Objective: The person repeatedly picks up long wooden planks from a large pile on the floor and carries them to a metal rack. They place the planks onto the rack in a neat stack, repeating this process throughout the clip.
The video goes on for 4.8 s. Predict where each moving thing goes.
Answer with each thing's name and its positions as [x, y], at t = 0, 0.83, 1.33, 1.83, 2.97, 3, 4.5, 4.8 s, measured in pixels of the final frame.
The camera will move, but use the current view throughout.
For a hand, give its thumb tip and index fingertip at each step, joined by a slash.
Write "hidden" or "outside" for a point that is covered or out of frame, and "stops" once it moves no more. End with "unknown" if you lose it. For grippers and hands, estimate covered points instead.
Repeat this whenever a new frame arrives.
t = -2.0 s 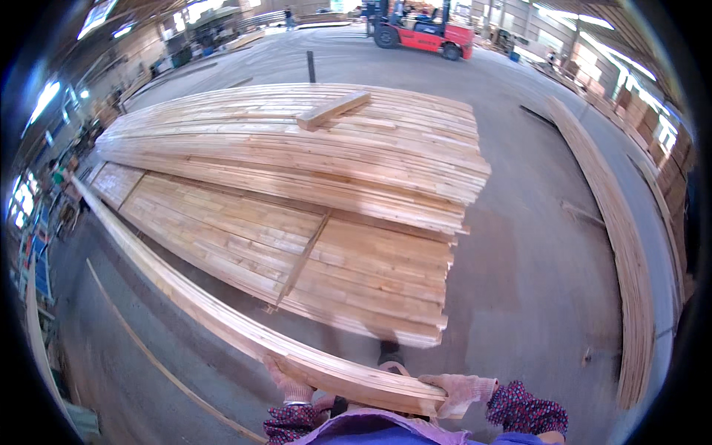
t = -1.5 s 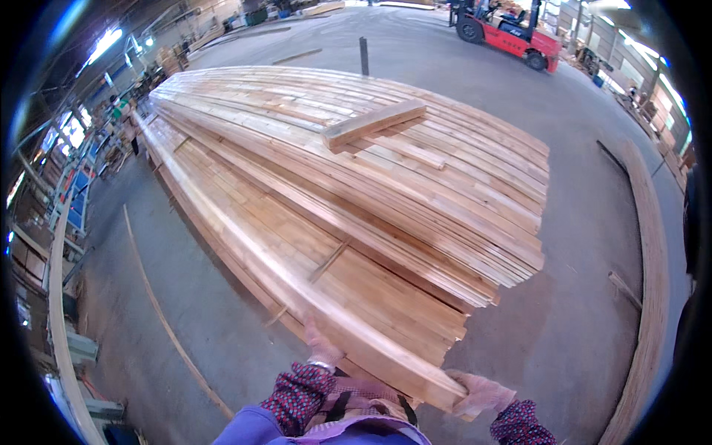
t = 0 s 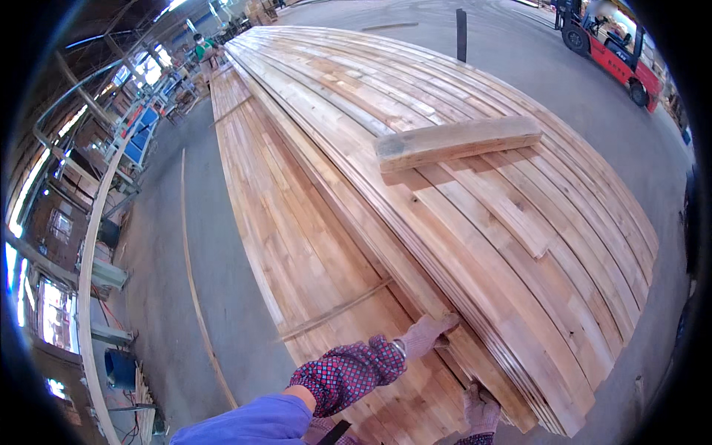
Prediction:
bundle of long wooden planks: [362, 228] [363, 228] [359, 222] [375, 225] [349, 194] [353, 190] [349, 187] [351, 193]
short wooden block: [458, 144] [458, 144] [458, 144] [458, 144] [469, 142] [476, 143] [500, 111] [500, 111]
left hand: [455, 329]/[454, 314] [467, 324]/[464, 319] [470, 309]/[464, 313] [474, 308]/[467, 313] [473, 320]/[451, 316] [475, 322]/[452, 318] [477, 313]/[452, 305] [472, 310]/[449, 305]
right hand: [485, 394]/[480, 383] [489, 380]/[487, 374] [489, 351]/[516, 334] [516, 347]/[540, 329] [440, 163]/[432, 124] [440, 158]/[431, 124] [390, 287]/[421, 274] [392, 309]/[421, 267]

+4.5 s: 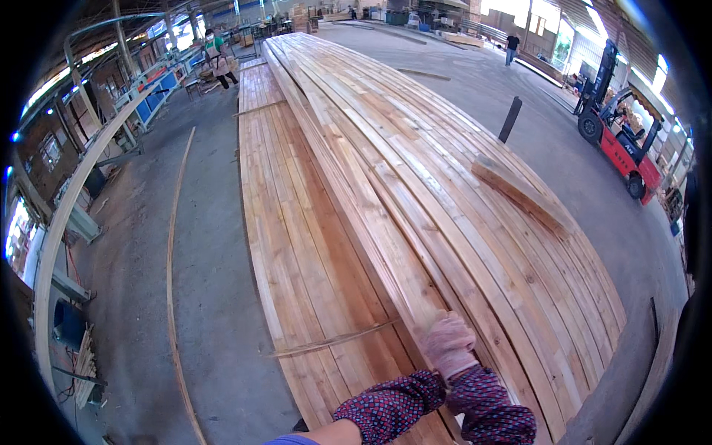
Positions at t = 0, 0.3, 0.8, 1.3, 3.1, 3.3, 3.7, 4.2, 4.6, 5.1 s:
bundle of long wooden planks: [373, 228] [372, 235] [383, 248] [379, 256] [316, 85] stops
left hand: [468, 359]/[444, 350] [466, 356]/[443, 350] [463, 358]/[443, 345] [444, 385]/[441, 372] [173, 375]/[171, 373] [181, 390]/[178, 389] [195, 372]/[199, 367] [145, 384]/[147, 389] [141, 362]/[142, 366] [106, 317]/[110, 322]
right hand: [418, 328]/[444, 321] [415, 347]/[445, 315] [476, 335]/[503, 310] [473, 348]/[495, 329] [431, 301]/[452, 288] [326, 289]/[342, 283] [252, 313]/[265, 305] [116, 155]/[120, 151] [100, 164]/[102, 152] [139, 231]/[145, 229]

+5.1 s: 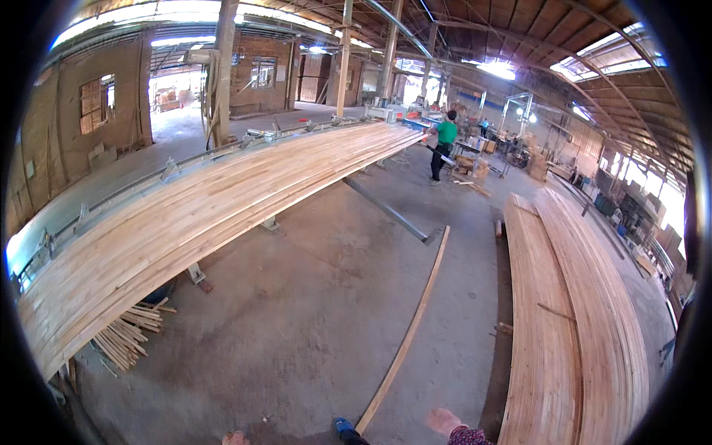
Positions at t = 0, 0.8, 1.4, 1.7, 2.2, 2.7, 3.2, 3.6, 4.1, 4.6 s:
bunch of long wooden slats: [273, 206] [273, 206] [273, 206] [291, 183] [289, 187] [282, 201] [282, 194] [286, 188] [285, 180] [283, 181]
left hand: [247, 438]/[245, 437] [241, 397]/[240, 398] [204, 300]/[186, 280] [209, 286]/[192, 265] [201, 288]/[193, 280] [200, 280]/[193, 269] [199, 270]/[199, 266] [197, 252]/[199, 242] [193, 256]/[194, 253] [201, 258]/[198, 256]
right hand: [428, 420]/[430, 416] [374, 385]/[372, 385] [334, 374]/[330, 375] [315, 343]/[317, 343] [301, 298]/[307, 302] [258, 241]/[257, 236] [257, 240]/[256, 229] [254, 240]/[252, 232] [250, 237]/[242, 220] [251, 241]/[237, 221]

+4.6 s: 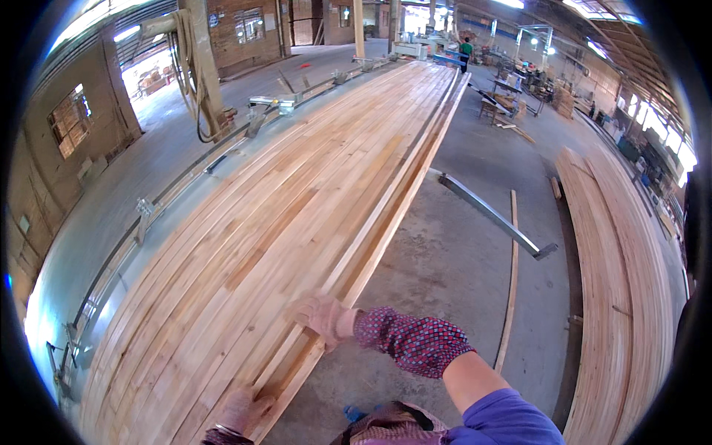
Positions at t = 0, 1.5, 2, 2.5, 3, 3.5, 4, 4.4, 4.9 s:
bunch of long wooden slats: [373, 247] [397, 214] [389, 219] [384, 218] [388, 226] [392, 221] [390, 222] [379, 225] [384, 222]
left hand: [267, 408]/[256, 395] [280, 417]/[253, 386] [263, 391]/[261, 373] [289, 397]/[255, 373] [301, 398]/[267, 383] [298, 394]/[265, 376] [300, 399]/[261, 378] [299, 397]/[250, 376] [301, 394]/[258, 373]
right hand: [328, 348]/[290, 316] [334, 360]/[331, 357] [324, 347]/[327, 345] [321, 341]/[306, 320] [330, 349]/[318, 321] [273, 326]/[271, 320] [267, 322]/[258, 312] [284, 336]/[279, 323] [299, 365]/[299, 344]

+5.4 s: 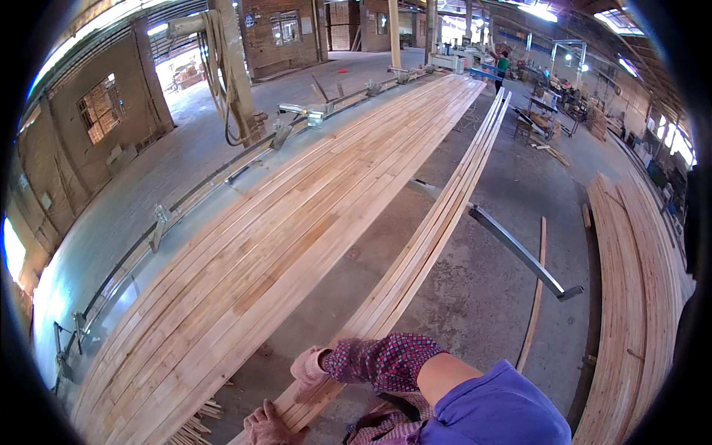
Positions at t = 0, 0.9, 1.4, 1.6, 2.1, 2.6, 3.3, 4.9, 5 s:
bunch of long wooden slats: [417, 256] [424, 260] [423, 257] [426, 253] [440, 234] stops
bunch of long wooden slats: [339, 231] [339, 231] [339, 231] [339, 231] [364, 198] [363, 197] [367, 180] [359, 183] [350, 171]
left hand: [303, 429]/[268, 401] [309, 431]/[272, 405] [309, 429]/[271, 402] [307, 432]/[271, 405] [284, 437]/[266, 418] [281, 415]/[253, 391] [281, 376]/[263, 358] [275, 363]/[245, 343] [274, 361]/[240, 339]
right hand: [304, 396]/[311, 374] [307, 399]/[317, 377] [307, 399]/[318, 376] [307, 402]/[318, 379] [294, 313]/[290, 300] [299, 303]/[298, 296] [279, 290]/[281, 283] [278, 288]/[278, 285] [294, 298]/[297, 298]

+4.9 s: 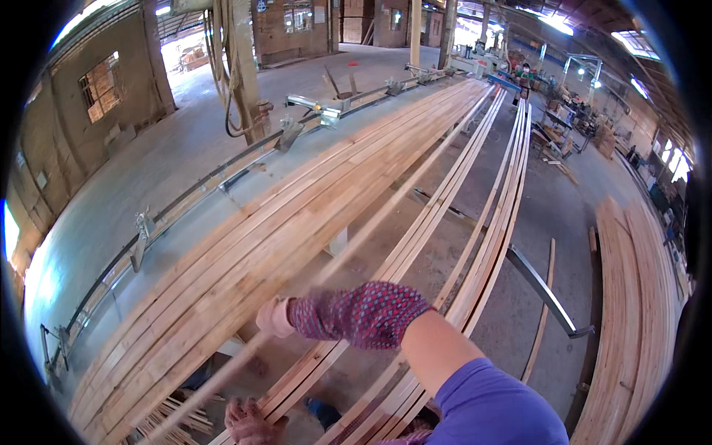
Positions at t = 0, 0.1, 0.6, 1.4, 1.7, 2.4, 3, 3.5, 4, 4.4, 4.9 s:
bunch of long wooden slats: [414, 243] [414, 237] [412, 250] [429, 247] [443, 259] [437, 260] [451, 262] [473, 264] [477, 265] [474, 261] [471, 261]
left hand: [282, 417]/[247, 397] [282, 416]/[243, 397] [288, 423]/[250, 396] [289, 432]/[252, 403] outside/[272, 420] [317, 408]/[292, 391] [316, 411]/[292, 391] [328, 420]/[309, 407] [330, 421]/[306, 407] [325, 420]/[300, 402] [322, 418]/[302, 404]
right hand: [284, 331]/[283, 327] [305, 351]/[307, 349] [260, 303]/[260, 295] [331, 367]/[295, 353] [349, 380]/[314, 370] [420, 358]/[406, 342] [350, 322]/[362, 305] [363, 321]/[382, 317] [367, 334]/[391, 327] stops

